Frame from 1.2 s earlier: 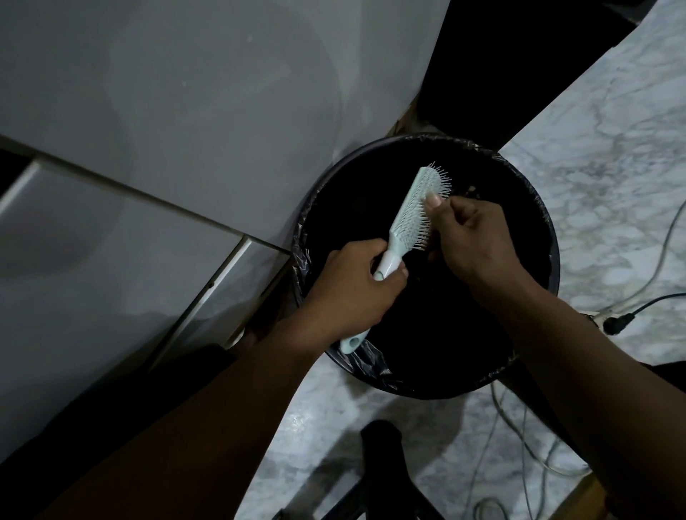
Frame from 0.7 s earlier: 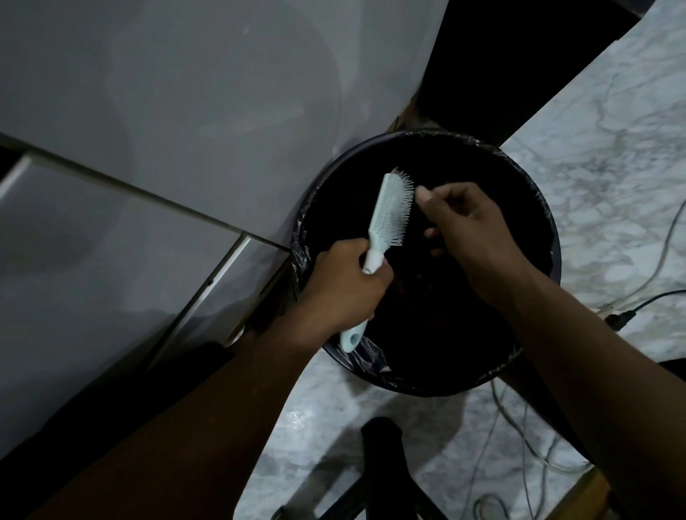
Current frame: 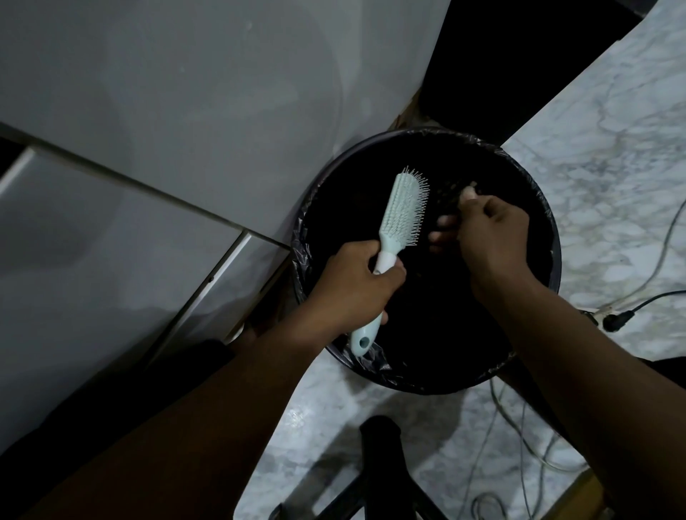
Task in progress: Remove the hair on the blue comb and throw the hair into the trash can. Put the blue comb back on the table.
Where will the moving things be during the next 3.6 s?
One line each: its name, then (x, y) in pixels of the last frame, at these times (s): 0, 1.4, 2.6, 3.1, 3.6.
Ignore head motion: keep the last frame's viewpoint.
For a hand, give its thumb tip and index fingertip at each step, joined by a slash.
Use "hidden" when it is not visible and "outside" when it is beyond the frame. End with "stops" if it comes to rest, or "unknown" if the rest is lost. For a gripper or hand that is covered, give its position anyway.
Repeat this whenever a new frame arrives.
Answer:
light blue hairbrush comb: (388, 255) (367, 270) hidden hidden hidden
left hand: (400, 265)/(396, 272) (383, 275)/(366, 283) unknown
right hand: (471, 188)/(453, 213) (419, 241)/(427, 232) unknown

